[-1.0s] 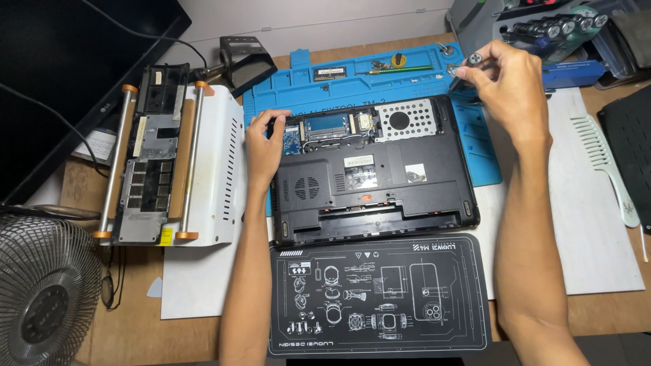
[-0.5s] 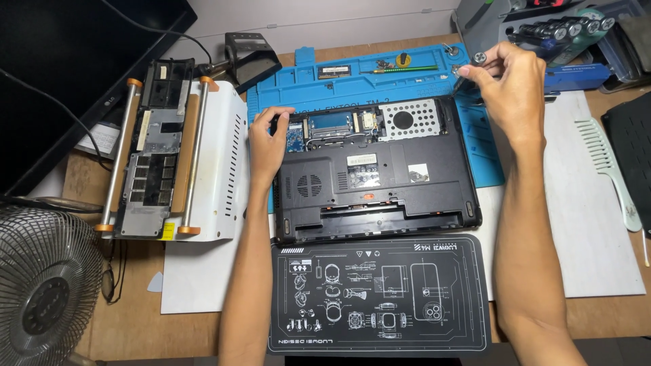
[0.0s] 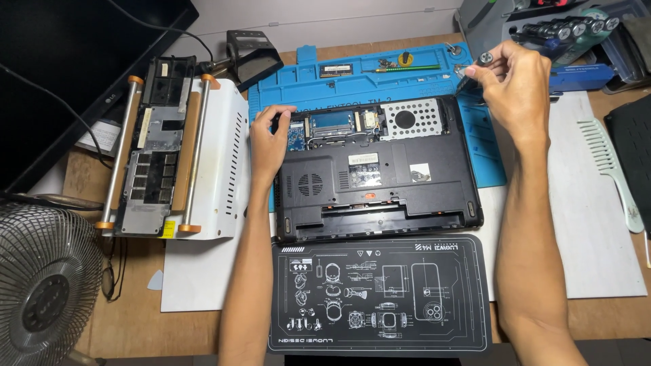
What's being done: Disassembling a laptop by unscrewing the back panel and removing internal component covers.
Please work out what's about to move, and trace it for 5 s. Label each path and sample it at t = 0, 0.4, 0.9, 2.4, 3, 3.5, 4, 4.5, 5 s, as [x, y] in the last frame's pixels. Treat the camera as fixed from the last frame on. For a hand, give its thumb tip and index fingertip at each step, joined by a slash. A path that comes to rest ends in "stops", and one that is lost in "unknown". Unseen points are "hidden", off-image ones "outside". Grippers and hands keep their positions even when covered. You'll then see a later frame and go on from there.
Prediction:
right hand: [466, 67]/[483, 71] [467, 67]/[481, 74] [473, 75]/[481, 77] [451, 79]/[476, 64] [463, 81]/[471, 65] [452, 71]/[477, 68] [463, 82]/[473, 67] [455, 70]/[475, 65] [464, 86]/[470, 64]

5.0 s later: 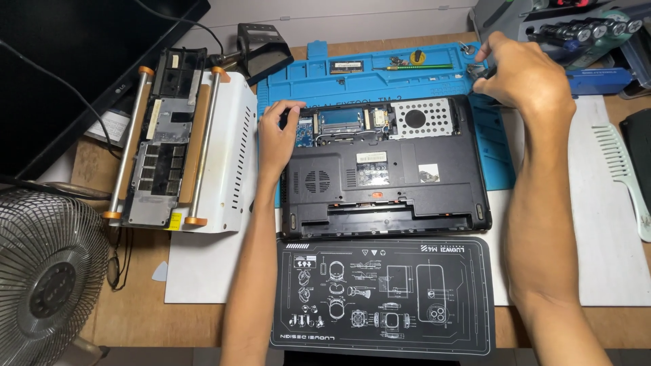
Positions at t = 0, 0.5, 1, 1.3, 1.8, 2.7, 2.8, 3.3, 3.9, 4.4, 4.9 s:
precision screwdriver with silver cap: [484, 75] [483, 79] [484, 72] [486, 73] [486, 71] [450, 88] [444, 92] [437, 105] [403, 141] hidden hidden
left hand: [295, 109]/[306, 107] [305, 112]/[310, 108] [338, 119]/[328, 103] [357, 118]/[350, 100] [385, 117]/[382, 98] [417, 121]/[416, 107] [415, 118]/[413, 118] [411, 140]/[412, 117] [380, 134]/[387, 112] [380, 135]/[386, 113] [381, 142]/[388, 118]
right hand: [478, 86]/[485, 63] [474, 70]/[491, 74] [474, 84]/[485, 63] [474, 85]/[483, 61] [476, 79]/[486, 69] [441, 88]/[446, 74] [438, 93]/[441, 79] [436, 119]/[438, 104] [408, 155]/[405, 142] [401, 154]/[404, 141] [406, 161]/[406, 135]

